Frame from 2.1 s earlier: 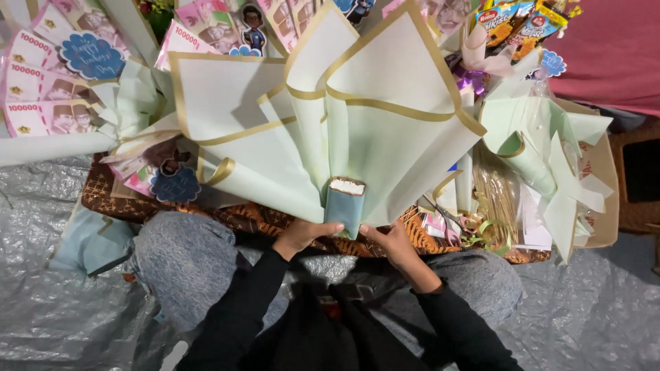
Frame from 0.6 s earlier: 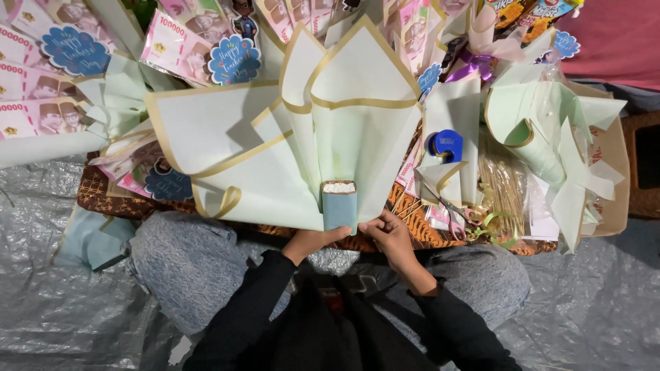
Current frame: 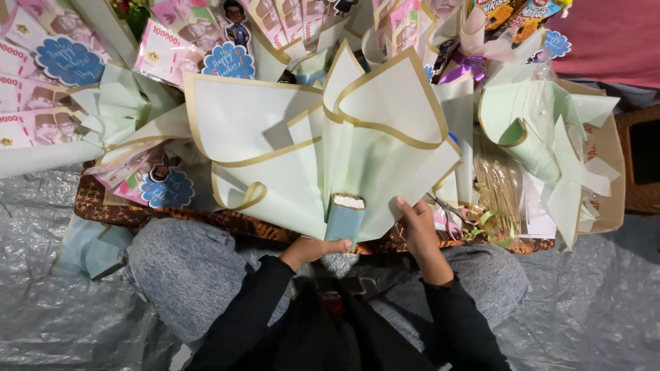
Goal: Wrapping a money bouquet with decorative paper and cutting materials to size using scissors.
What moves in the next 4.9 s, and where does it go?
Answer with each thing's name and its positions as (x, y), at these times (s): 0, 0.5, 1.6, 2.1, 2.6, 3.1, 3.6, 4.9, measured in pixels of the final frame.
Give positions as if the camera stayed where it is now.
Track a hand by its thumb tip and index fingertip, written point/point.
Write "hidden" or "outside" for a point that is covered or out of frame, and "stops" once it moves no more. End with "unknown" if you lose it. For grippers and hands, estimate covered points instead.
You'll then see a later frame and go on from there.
mint gold-edged bouquet wrap with blue foam base: (335, 165) (339, 164) (341, 166) (318, 151) (311, 149) (301, 178) (301, 163) (302, 156)
left hand: (350, 242)/(346, 232) (360, 239)/(352, 249) (357, 244)/(348, 252) (348, 226)/(343, 230) (346, 223)/(346, 221) (362, 223)/(354, 226) (354, 229)/(352, 221) (350, 226)/(352, 227)
right hand: (396, 202)/(390, 197) (420, 188)/(417, 186) (438, 189)/(431, 186) (372, 225)/(364, 209) (366, 221)/(365, 211) (366, 212)/(374, 215) (364, 216)/(366, 213) (360, 219)/(361, 221)

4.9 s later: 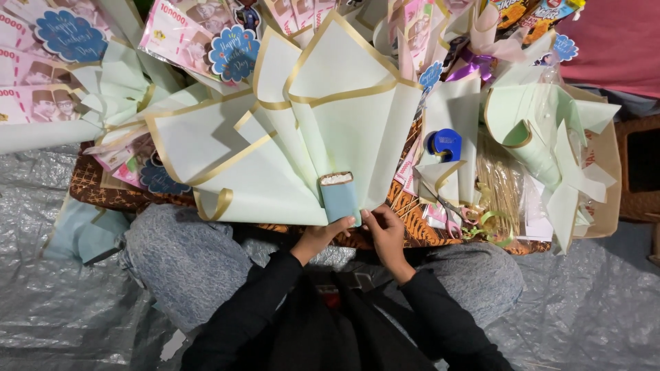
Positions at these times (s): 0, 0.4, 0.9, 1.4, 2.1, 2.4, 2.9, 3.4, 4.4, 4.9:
mint gold-edged bouquet wrap with blue foam base: (307, 144) (311, 139) (336, 142) (330, 144) (328, 152) (330, 146) (334, 145) (317, 144) (339, 152) (328, 143)
left hand: (353, 218)/(355, 219) (348, 211)/(347, 214) (351, 231)/(348, 215) (350, 228)/(349, 208) (321, 182)/(302, 178) (325, 186)/(307, 176) (338, 206)/(324, 182) (334, 198)/(315, 178) (345, 211)/(333, 191) (341, 204)/(320, 184)
right hand: (363, 212)/(363, 214) (359, 220)/(358, 215) (363, 228)/(360, 214) (364, 226)/(360, 212) (354, 220)/(351, 210) (355, 221)/(353, 212) (356, 225)/(362, 207) (376, 208)/(400, 193) (361, 213)/(373, 190) (378, 209)/(394, 189)

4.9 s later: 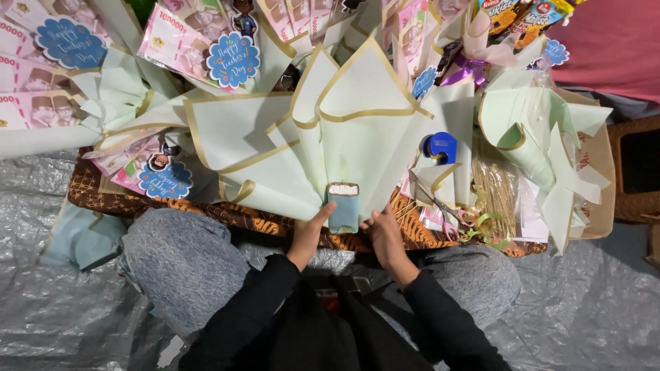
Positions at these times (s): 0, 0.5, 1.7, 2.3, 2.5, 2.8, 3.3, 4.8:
mint gold-edged bouquet wrap with blue foam base: (325, 149) (326, 172) (315, 175) (319, 170) (314, 170) (296, 176) (305, 179) (324, 168)
pink banknote on a stick: hidden hidden (405, 169) (406, 167) (405, 165) (404, 168) (418, 166) (362, 136)
left hand: (338, 208)/(318, 189) (314, 203)/(297, 198) (328, 251)/(321, 243) (337, 239)/(329, 230) (340, 245)/(327, 227) (336, 248)/(326, 230) (339, 251)/(332, 237) (345, 240)/(342, 222)
right hand: (375, 213)/(391, 193) (357, 226)/(370, 212) (373, 229)/(373, 223) (404, 214)/(405, 212) (391, 207)/(399, 211) (398, 218)/(397, 223) (381, 234)/(384, 231) (342, 201)/(345, 198)

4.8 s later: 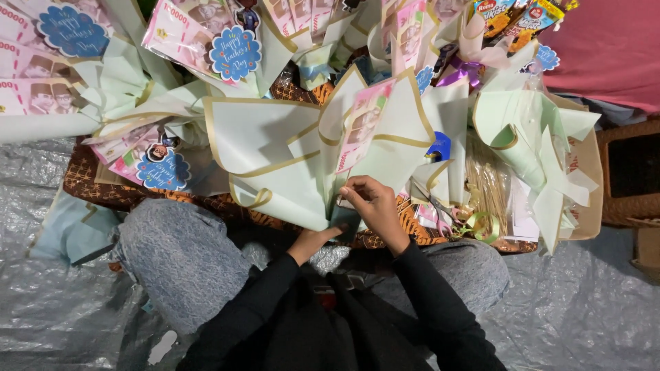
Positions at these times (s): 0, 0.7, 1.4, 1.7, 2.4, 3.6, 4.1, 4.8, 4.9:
pink banknote on a stick: (363, 124) (323, 142) (337, 154) (332, 156) (323, 167) (337, 167) (347, 175) (518, 164) (509, 147)
left hand: (342, 231)/(339, 214) (339, 232)/(343, 217) (336, 234)/(343, 218) (336, 234)/(343, 219) (331, 236)/(338, 222) (327, 231)/(333, 221) (306, 208)/(319, 202) (317, 208)/(336, 209) (346, 230)/(332, 210)
right hand: (342, 189)/(345, 186) (335, 201)/(338, 198) (338, 204)/(339, 198) (335, 198)/(337, 196) (331, 204)/(338, 204) (338, 199)/(339, 198) (341, 200)/(344, 199) (413, 180)/(408, 184) (421, 176)/(416, 179)

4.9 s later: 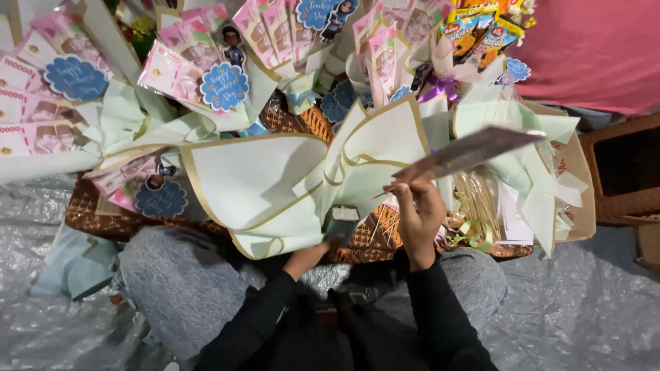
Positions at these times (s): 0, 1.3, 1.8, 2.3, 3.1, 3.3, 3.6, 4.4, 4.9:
mint gold-edged bouquet wrap with blue foam base: (318, 182) (307, 186) (305, 183) (299, 176) (292, 173) (291, 173) (295, 177) (303, 182) (306, 186)
pink banknote on a stick: (469, 153) (397, 156) (377, 161) (363, 156) (351, 148) (349, 148) (356, 151) (383, 157) (382, 162)
pink banknote on a stick: hidden hidden hidden (389, 176) (386, 171) (393, 157) (443, 139) (365, 144) (345, 154)
left hand: (344, 250)/(329, 231) (340, 238)/(318, 217) (339, 237)/(316, 214) (335, 235)/(319, 214) (330, 231)/(322, 216) (330, 231)/(323, 218) (334, 235)/(323, 217) (337, 237)/(332, 226) (335, 235)/(334, 229)
right hand: (398, 187)/(394, 190) (361, 193)/(360, 194) (349, 201)/(349, 200) (359, 202)/(359, 194) (382, 200)/(384, 211) (389, 194)/(389, 200) (396, 186)/(394, 187) (341, 186)/(344, 185) (336, 196)/(339, 197)

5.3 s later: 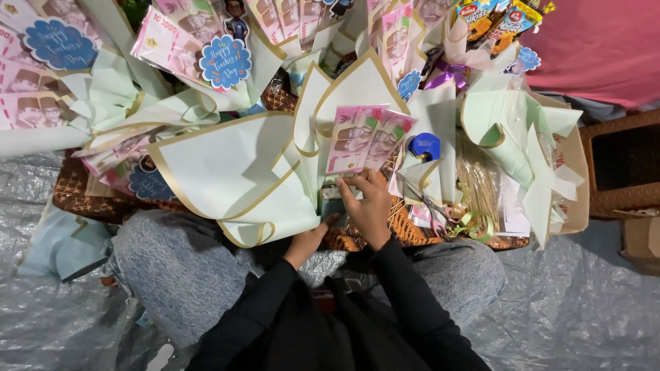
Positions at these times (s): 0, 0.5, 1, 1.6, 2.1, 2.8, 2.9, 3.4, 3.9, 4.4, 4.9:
mint gold-edged bouquet wrap with blue foam base: (301, 162) (296, 160) (297, 160) (281, 150) (286, 148) (296, 150) (298, 150) (305, 152) (304, 156) stops
pink banknote on a stick: (387, 139) (377, 136) (376, 135) (333, 115) (347, 119) (369, 124) (373, 125) (388, 130) (391, 134) (388, 137) (395, 137)
pink banknote on a stick: (354, 139) (342, 141) (343, 141) (307, 122) (318, 125) (337, 131) (342, 132) (370, 130) (370, 133) (367, 137) (368, 139)
pink banknote on a stick: hidden hidden hidden (397, 179) (396, 178) (430, 141) (398, 140) (353, 127) (351, 123) (341, 127) (331, 140)
left hand: (334, 216)/(338, 224) (333, 216)/(335, 222) (335, 217)/(329, 204) (330, 206)/(311, 191) (335, 209)/(317, 194) (335, 216)/(324, 198) (334, 218)/(321, 196) (332, 222)/(339, 211) (336, 223)/(339, 210) (340, 221)/(339, 215) (335, 227)/(333, 216)
right hand: (341, 180)/(344, 183) (334, 183)/(336, 184) (336, 183)/(337, 182) (401, 196)/(403, 199) (395, 204)/(402, 205) (399, 182)/(397, 180) (384, 187)/(382, 183) (332, 173)/(333, 168) (336, 165)/(336, 162) (334, 171)/(332, 168) (332, 182)/(332, 179)

